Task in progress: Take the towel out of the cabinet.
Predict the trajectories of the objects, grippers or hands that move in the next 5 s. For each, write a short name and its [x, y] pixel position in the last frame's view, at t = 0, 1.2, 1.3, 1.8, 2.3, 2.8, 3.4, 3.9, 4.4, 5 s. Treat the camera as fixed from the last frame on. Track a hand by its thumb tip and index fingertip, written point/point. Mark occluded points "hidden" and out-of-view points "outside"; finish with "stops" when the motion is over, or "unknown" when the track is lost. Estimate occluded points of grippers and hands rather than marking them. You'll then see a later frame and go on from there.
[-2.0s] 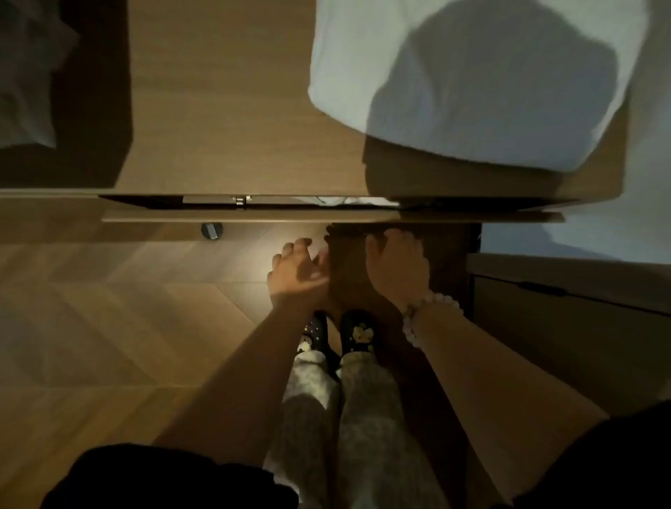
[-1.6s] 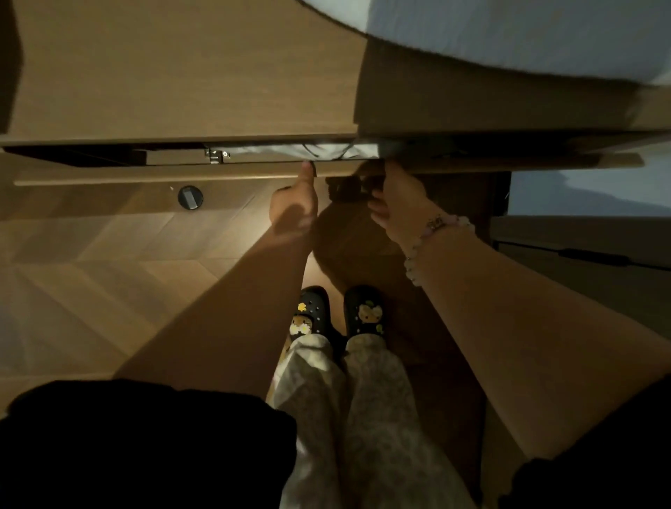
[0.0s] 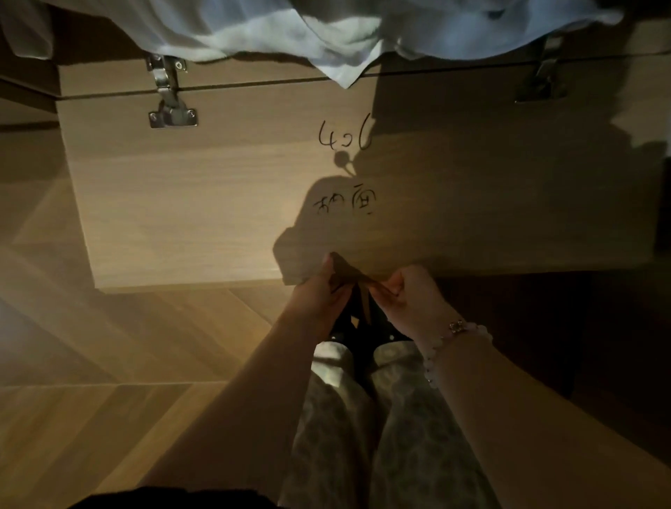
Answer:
white hand towel: [330, 37] [330, 37] [330, 37] [330, 37] [330, 37] [319, 36] [329, 103] [343, 159] [336, 160] [332, 164]
left hand: [332, 255]/[341, 265] [336, 218]/[338, 220] [336, 209]/[341, 218] [323, 147]/[326, 156] [317, 85]/[312, 113] [303, 19]/[314, 49] [298, 170]/[296, 195] [370, 260]/[341, 263] [145, 77]/[65, 97] [262, 178]/[249, 198]
right hand: [373, 274]/[391, 281] [396, 233]/[389, 239] [403, 209]/[392, 220] [367, 121]/[366, 90] [382, 137]/[381, 112] [367, 162]/[375, 124] [355, 145]/[366, 95] [307, 189]/[317, 123] [330, 170]/[329, 152] [339, 104]/[359, 73]

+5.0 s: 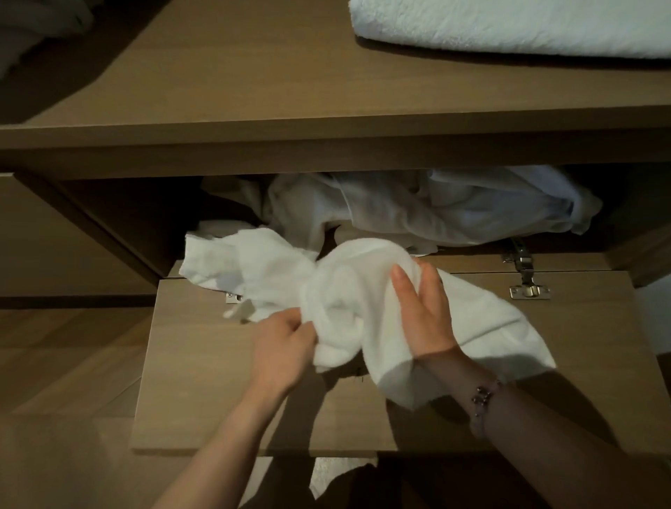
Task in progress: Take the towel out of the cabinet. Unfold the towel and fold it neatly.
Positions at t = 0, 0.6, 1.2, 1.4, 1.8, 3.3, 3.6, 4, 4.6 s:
white hand towel: [377, 310] [386, 291] [358, 265] [367, 244] hidden hidden hidden hidden hidden
left hand: [313, 327]/[297, 346] [387, 255]/[349, 216] [338, 221]/[341, 231] [326, 161]/[334, 177] unknown
right hand: [385, 265]/[392, 261] [408, 223]/[399, 211] [377, 208]/[402, 210] [398, 150]/[437, 173] unknown

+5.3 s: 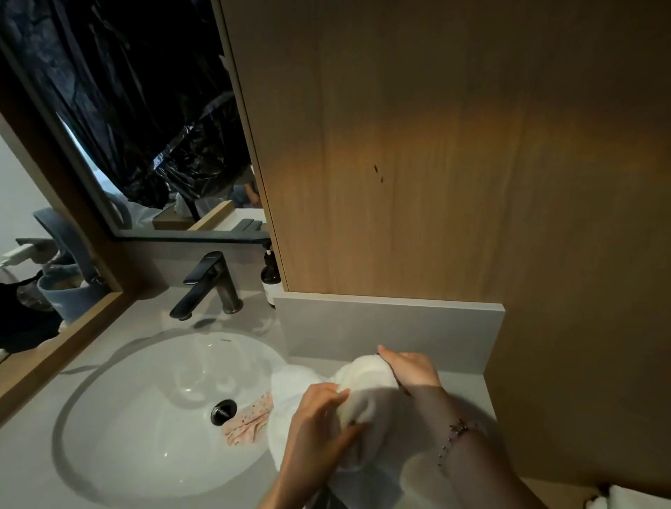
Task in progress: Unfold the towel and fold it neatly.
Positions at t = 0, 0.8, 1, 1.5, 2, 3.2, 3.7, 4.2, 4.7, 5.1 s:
white hand towel: [356, 420] [350, 439] [350, 433] [345, 408] [346, 408] [326, 421] [309, 406] [323, 418] [314, 395] [340, 416]
left hand: [369, 421]/[349, 395] [290, 361]/[293, 383] [294, 348]/[296, 366] [271, 338]/[265, 307] [265, 311]/[276, 307] [268, 319]/[256, 342] [278, 322]/[262, 272] [338, 354]/[318, 368] [266, 311]/[263, 335] [356, 360]/[354, 343]
right hand: [375, 346]/[377, 367] [373, 386]/[369, 376] [376, 395]/[372, 381] [389, 384]/[382, 360] [395, 377]/[389, 352] [351, 397]/[378, 412] [378, 353]/[390, 385] [348, 353]/[353, 373] [383, 346]/[405, 372] [356, 328]/[357, 349]

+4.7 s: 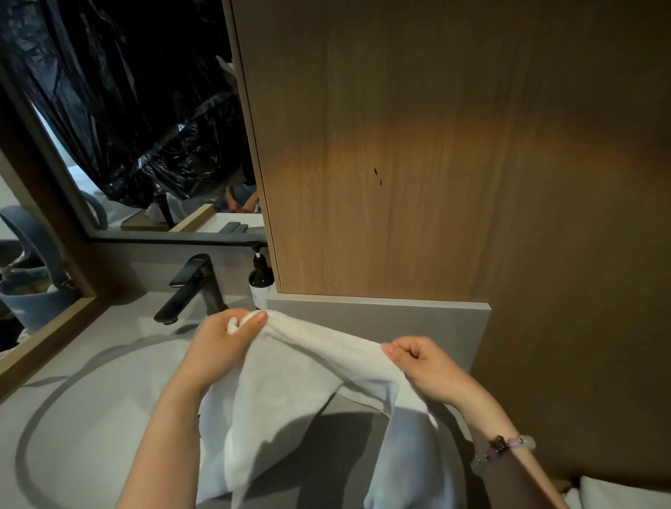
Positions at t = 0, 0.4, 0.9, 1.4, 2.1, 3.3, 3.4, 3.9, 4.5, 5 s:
white hand towel: [315, 394] [342, 413] [359, 422] [352, 409] [311, 376] [329, 394] [328, 395] [330, 392] [314, 414] [305, 418]
left hand: [265, 311]/[260, 335] [357, 357]/[354, 341] [360, 337]/[343, 356] [328, 316]/[314, 345] [279, 298]/[272, 292] [348, 304]/[331, 327] [343, 302]/[330, 324] [320, 319]/[316, 302] [334, 321]/[315, 306] [350, 331]/[337, 308]
right hand: [380, 344]/[403, 368] [355, 326]/[358, 346] [357, 339]/[358, 345] [388, 353]/[384, 359] [411, 329]/[403, 339] [387, 313]/[384, 320] [386, 310]/[383, 317] [394, 314]/[397, 305] [358, 325]/[353, 319] [375, 314]/[357, 320]

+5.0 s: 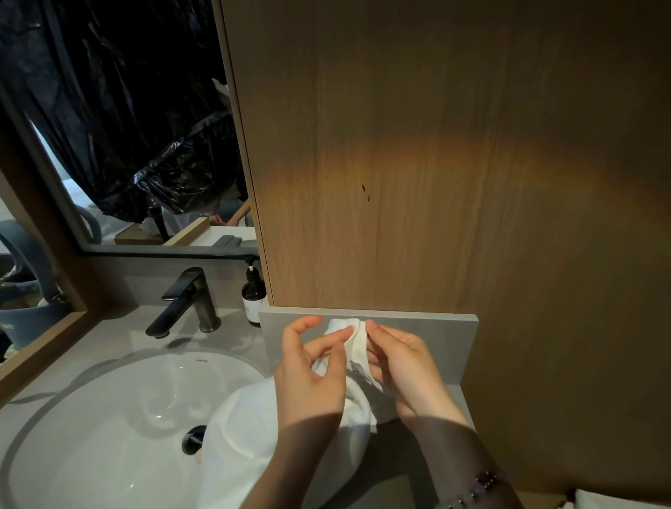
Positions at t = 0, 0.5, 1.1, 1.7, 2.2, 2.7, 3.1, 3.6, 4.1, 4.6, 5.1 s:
white hand towel: [294, 430] [295, 428] [332, 420] [354, 361] [388, 324] [404, 336] [401, 338] [391, 344] [406, 347] [403, 351] [395, 353]
left hand: [339, 342]/[325, 320] [350, 379]/[343, 336] [369, 345]/[353, 340] [384, 244]/[369, 236] [406, 224]/[401, 224] [412, 297]/[404, 272] [370, 285]/[353, 282] [352, 297]/[335, 283] [397, 332]/[397, 310] [338, 328]/[335, 337] [330, 324]/[338, 312]
right hand: [364, 325]/[345, 332] [366, 324]/[356, 321] [384, 316]/[365, 301] [388, 225]/[382, 210] [396, 155]/[387, 141] [427, 148]/[418, 134] [480, 171]/[463, 166] [443, 209]/[428, 203] [451, 218]/[436, 207] [494, 213]/[483, 207] [473, 233]/[453, 225]

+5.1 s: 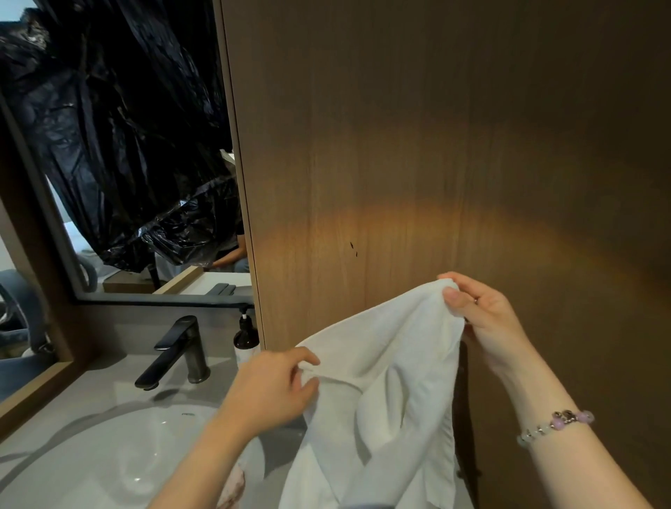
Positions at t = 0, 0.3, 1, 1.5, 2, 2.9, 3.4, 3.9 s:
white hand towel: [383, 404] [379, 408] [396, 402] [403, 410] [403, 452] outside outside outside
left hand: [322, 375]/[329, 362] [353, 415]/[354, 409] [277, 365]/[281, 372] [253, 371]/[250, 378] [215, 338]/[219, 349] outside [237, 465]/[230, 458] [264, 410]/[247, 410]
right hand: [445, 291]/[430, 282] [442, 297]/[422, 282] [516, 297]/[502, 284] [525, 311]/[505, 295] [586, 334]/[542, 304] outside [490, 460]/[488, 447] [452, 439]/[451, 435]

